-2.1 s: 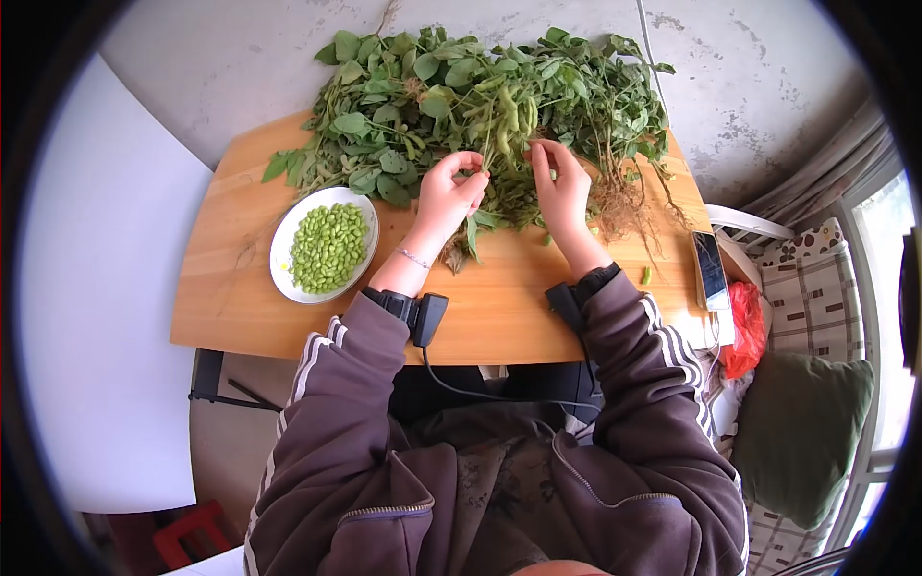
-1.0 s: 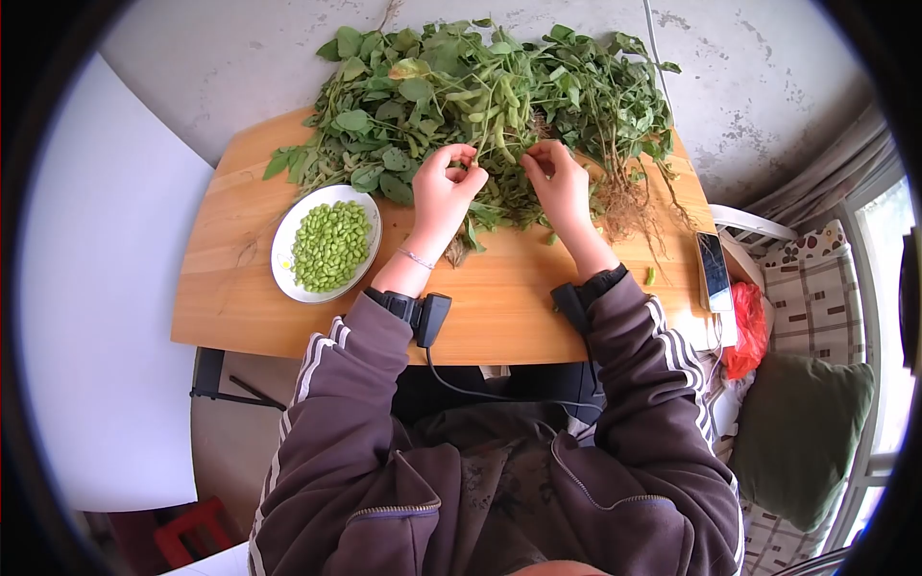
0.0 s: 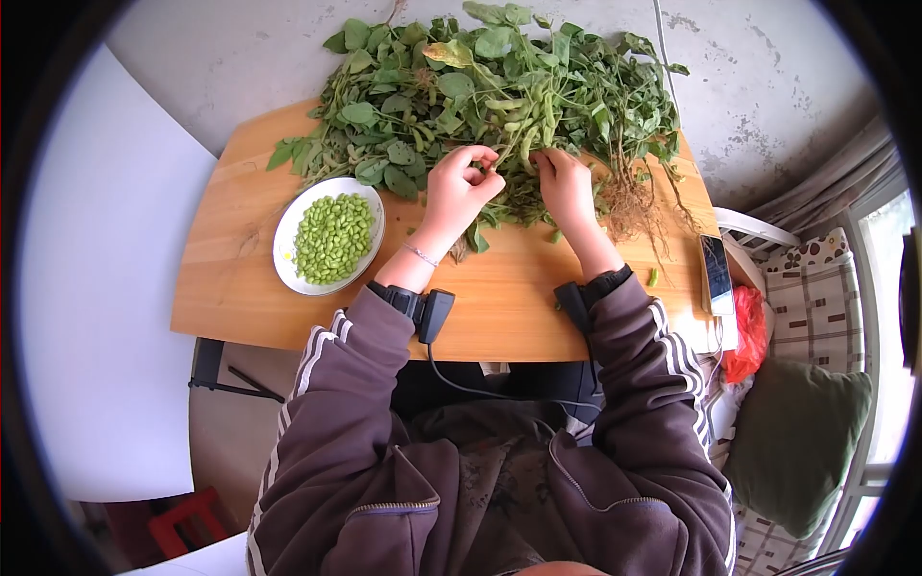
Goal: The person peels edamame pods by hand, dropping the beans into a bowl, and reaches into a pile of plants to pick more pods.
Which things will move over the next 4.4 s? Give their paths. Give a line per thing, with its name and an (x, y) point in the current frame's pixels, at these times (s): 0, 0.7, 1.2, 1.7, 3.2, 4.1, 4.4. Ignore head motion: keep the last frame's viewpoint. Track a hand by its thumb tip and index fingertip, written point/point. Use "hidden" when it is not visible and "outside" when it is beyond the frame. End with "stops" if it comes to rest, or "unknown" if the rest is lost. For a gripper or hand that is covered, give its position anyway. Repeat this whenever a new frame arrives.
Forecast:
leafy edamame stalk with pods: (533, 107) (536, 111) (535, 112) (541, 114) (538, 126) stops
right hand: (540, 153)/(545, 163) (544, 156)/(553, 160) (537, 155)/(547, 164) (532, 150)/(543, 157) (576, 135)/(565, 138) (583, 135)/(568, 140) (574, 136)/(566, 153)

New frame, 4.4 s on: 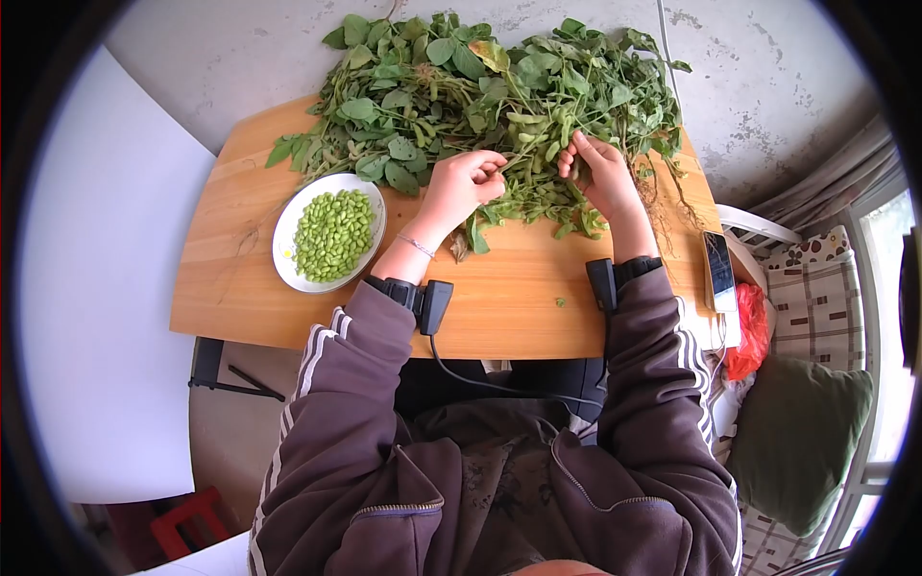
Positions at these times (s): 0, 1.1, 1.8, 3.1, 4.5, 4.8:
leafy edamame stalk with pods: (547, 120) (549, 120) (546, 121) (520, 105) (546, 115) (551, 115)
right hand: (578, 131)/(569, 148) (580, 132)/(571, 150) (575, 143)/(565, 149) (579, 141)/(568, 139) (557, 141)/(545, 156) (556, 143)/(550, 153)

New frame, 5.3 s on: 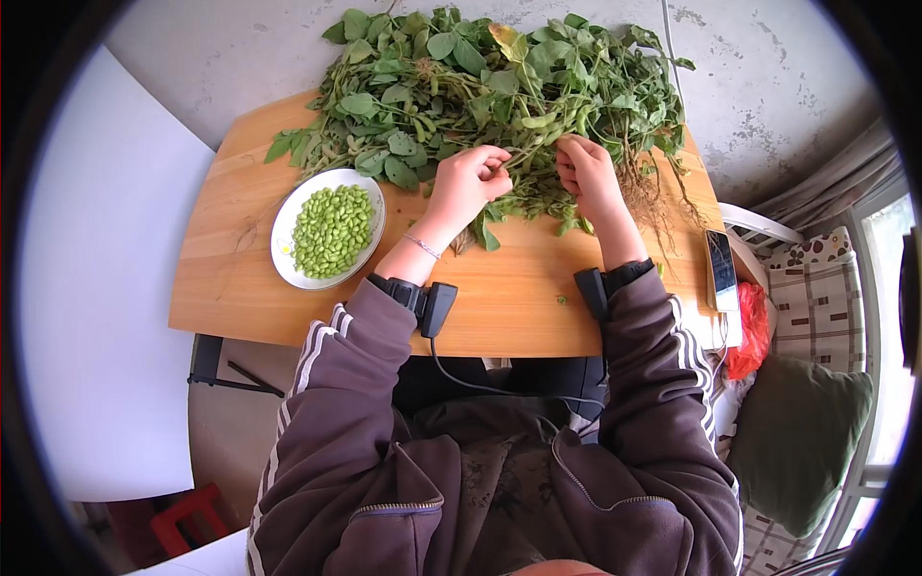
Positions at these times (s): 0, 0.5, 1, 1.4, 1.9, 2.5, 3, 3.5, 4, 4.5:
leafy edamame stalk with pods: (556, 111) (549, 110) (553, 112) (549, 110) (550, 110) (540, 106) (509, 96) (511, 96) (511, 95) (513, 89)
handful of green edamame pods: hidden hidden hidden hidden hidden hidden (578, 159) (584, 162) (593, 159) (551, 160)
left hand: (503, 176)/(505, 157) (505, 177)/(506, 158) (508, 181)/(509, 162) (506, 178)/(505, 157) (505, 176)/(506, 157) (506, 173)/(505, 156) (493, 158)/(491, 145) (494, 159)/(493, 145) (494, 158)/(491, 140) (513, 171)/(511, 170)
right hand: (561, 140)/(560, 149) (560, 133)/(553, 143) (561, 131)/(551, 147) (561, 133)/(546, 150) (558, 138)/(547, 142) (561, 134)/(542, 139) (590, 133)/(562, 131) (585, 131)/(571, 127) (597, 135)/(583, 129) (556, 137)/(546, 135)

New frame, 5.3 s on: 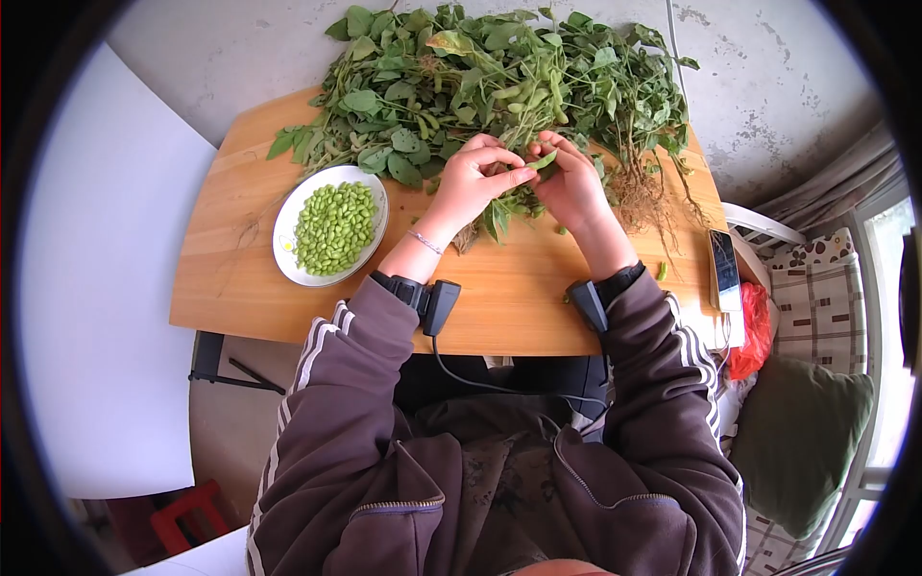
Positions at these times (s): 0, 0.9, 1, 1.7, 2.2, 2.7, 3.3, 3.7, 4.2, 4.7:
leafy edamame stalk with pods: (530, 92) (537, 99) (542, 101) (551, 109) (555, 107) (540, 99) (540, 105) (557, 114) (556, 120) (562, 122)
handful of green edamame pods: (543, 161) hidden hidden (562, 178) hidden hidden hidden (605, 158) (594, 154) (593, 162)
left hand: (525, 173)/(521, 167) (517, 164)/(496, 165) stops
right hand: (556, 139)/(545, 132) (550, 136)/(545, 147) (544, 139)/(544, 148) (547, 143)/(535, 151) (547, 144)/(538, 154) (554, 135)/(539, 146) (576, 127)/(567, 128) (598, 131)/(593, 140) (593, 133)/(589, 135) (583, 135)/(577, 139)

